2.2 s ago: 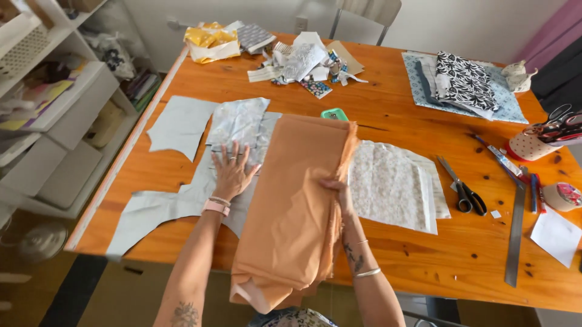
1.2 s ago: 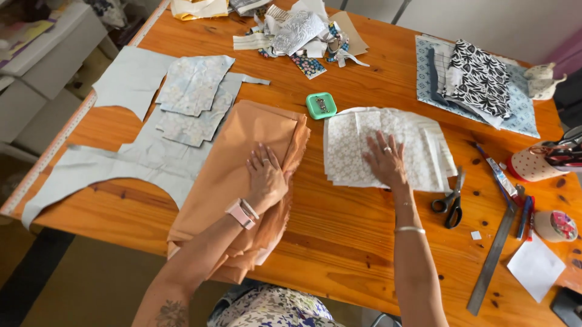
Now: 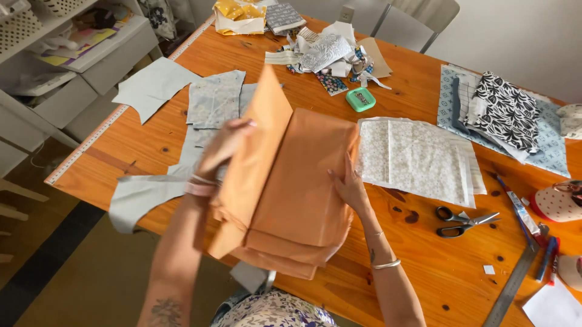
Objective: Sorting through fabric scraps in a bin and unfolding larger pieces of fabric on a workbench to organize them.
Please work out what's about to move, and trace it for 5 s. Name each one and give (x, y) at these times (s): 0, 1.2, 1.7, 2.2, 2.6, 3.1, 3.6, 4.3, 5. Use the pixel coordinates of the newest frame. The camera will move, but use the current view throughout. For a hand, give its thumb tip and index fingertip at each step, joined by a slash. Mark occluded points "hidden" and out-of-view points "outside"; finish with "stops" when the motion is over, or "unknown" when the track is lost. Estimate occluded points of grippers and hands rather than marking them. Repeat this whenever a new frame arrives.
large orange fabric with pink reverse: (286, 182) (254, 208) (256, 190) stops
stack of pale patterned fabric pieces: (418, 160) (417, 161) (420, 164) (416, 155) (395, 180) (403, 173) (392, 170) (320, 214) (320, 217)
large pale blue fabric offcut: (182, 168) (171, 181) stops
left hand: (257, 122)/(256, 124) (299, 229)/(294, 197) (291, 239)/(297, 207) (294, 253)/(292, 210) (337, 232)/(338, 204) (327, 235)/(325, 201) (334, 242)/(325, 202) (263, 194)/(255, 178) (283, 190)/(263, 173)
right hand: (327, 172)/(344, 151) (382, 174)/(378, 168) (356, 176)/(370, 162) (423, 156)/(429, 156) (363, 217)/(364, 197) (394, 179)/(421, 170) (436, 166)/(446, 160) (312, 230)/(322, 212) (369, 212)/(393, 201)

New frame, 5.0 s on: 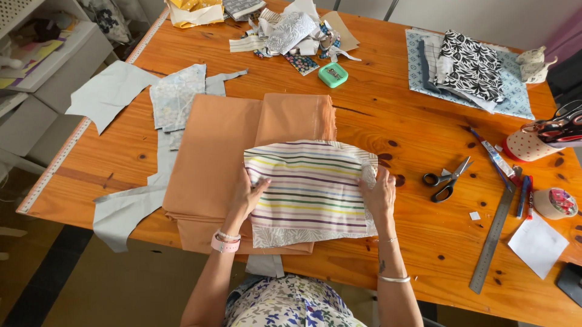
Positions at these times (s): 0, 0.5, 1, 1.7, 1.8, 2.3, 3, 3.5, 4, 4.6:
large orange fabric with pink reverse: (232, 159) (232, 159) (232, 159) (232, 159) (232, 159) (232, 159) (232, 159) (246, 162) stops
stack of pale patterned fabric pieces: (311, 193) (316, 190) (310, 193) (318, 191) (317, 193) (374, 178) (396, 136) stops
left hand: (270, 172)/(247, 159) (258, 172)/(255, 170) (261, 179)/(254, 178) (266, 195)/(245, 171) (268, 200)/(246, 170) (325, 172)/(302, 149) (311, 199)/(297, 164) (297, 186)/(292, 163) (276, 181)/(285, 185) (278, 182)/(286, 187)
right hand: (356, 181)/(378, 166) (347, 190)/(361, 171) (364, 189)/(374, 182) (349, 188)/(378, 173) (347, 187)/(372, 173) (395, 179)/(409, 177) (366, 155)/(374, 139) (373, 149)/(379, 135) stops

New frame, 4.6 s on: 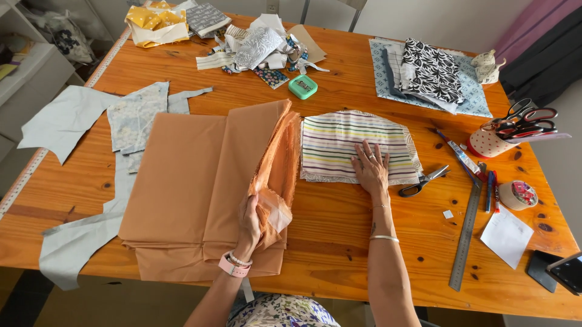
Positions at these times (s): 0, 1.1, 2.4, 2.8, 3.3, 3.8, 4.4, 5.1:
large orange fabric with pink reverse: (211, 189) (212, 194) (205, 191) (204, 192) (277, 198) (275, 197) (279, 197) (272, 194)
stack of pale patterned fabric pieces: (358, 148) (360, 143) (338, 174) stops
left hand: (254, 200)/(264, 204) (272, 195)/(269, 180) (115, 223)/(135, 203) (244, 162)/(219, 166) (394, 272)/(396, 224) (304, 269)/(316, 232) (289, 265)/(303, 230) (328, 264)/(335, 233)
right hand: (351, 157)/(355, 144) (355, 146)/(364, 135) (280, 195)/(286, 174) (273, 208)/(271, 190) (390, 217)/(381, 201) (423, 221)/(436, 210) (334, 261)/(323, 234) (397, 215)/(409, 200)

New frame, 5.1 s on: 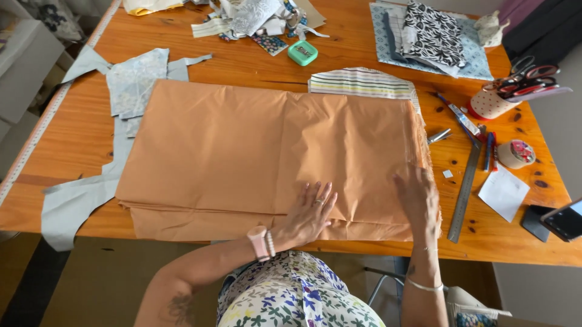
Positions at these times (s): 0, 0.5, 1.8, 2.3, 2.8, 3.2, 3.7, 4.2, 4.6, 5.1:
large orange fabric with pink reverse: (273, 159) (280, 156) (274, 158) (249, 152) (236, 160) (239, 165) (211, 157) (188, 134) (215, 143) (231, 160)
left hand: (329, 224)/(335, 194) (312, 108)/(294, 112) (254, 126)/(223, 111) (117, 97)/(107, 93) outside/(4, 115) (165, 154)/(115, 148) (57, 64)/outside outside outside (130, 150)/(79, 149)
right hand: (395, 176)/(408, 161) (407, 198)/(426, 177) (330, 106)/(340, 104) (279, 130)/(282, 96) (398, 152)/(412, 134) (297, 128)/(298, 107) (266, 118)/(271, 96) (303, 79)/(301, 80) (325, 69)/(321, 65) (299, 191)/(288, 169)

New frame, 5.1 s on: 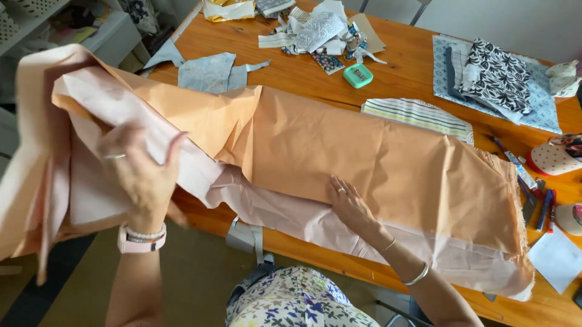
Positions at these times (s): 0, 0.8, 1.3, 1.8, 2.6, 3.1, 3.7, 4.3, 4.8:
large orange fabric with pink reverse: (273, 163) (297, 145) (306, 148) (323, 125) (318, 152) (313, 148) (309, 149) (302, 149) (287, 146)
left hand: (194, 141)/(153, 132) (138, 10)/(110, 9) unknown
right hand: (330, 206)/(324, 183) (432, 53)/(460, 64) (488, 61)/(482, 58) (423, 52)/(429, 26) (353, 152)/(358, 131) (479, 168)/(511, 163) (453, 165)/(471, 156) (427, 158)/(428, 147) (430, 146)/(463, 137)

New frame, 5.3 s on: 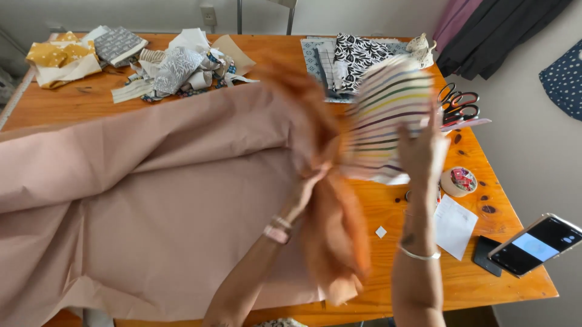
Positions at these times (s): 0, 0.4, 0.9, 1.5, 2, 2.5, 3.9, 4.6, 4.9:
large orange fabric with pink reverse: (186, 195) (206, 205) (201, 200) stops
stack of pale patterned fabric pieces: (389, 120) (469, 174) (385, 197) (291, 103) (283, 126) (280, 131) stops
multicolour striped fabric piece: hidden hidden hidden hidden (284, 120) (294, 112) (333, 236) (338, 233) (335, 231)
left hand: (326, 170)/(316, 164) (366, 230)/(353, 190) (321, 208)/(333, 194) (234, 108)/(219, 84) (281, 153)/(283, 147) (266, 123)/(265, 121) (280, 281)/(296, 266) (334, 294)/(334, 255) (379, 293)/(384, 249)
right hand: (393, 126)/(427, 100) (487, 142)/(534, 96) (447, 163)/(475, 129) (348, 106)/(359, 82) (325, 139)/(334, 123) (343, 113)/(329, 110) (401, 266)/(389, 254) (417, 251)/(418, 236) (409, 243)/(414, 236)

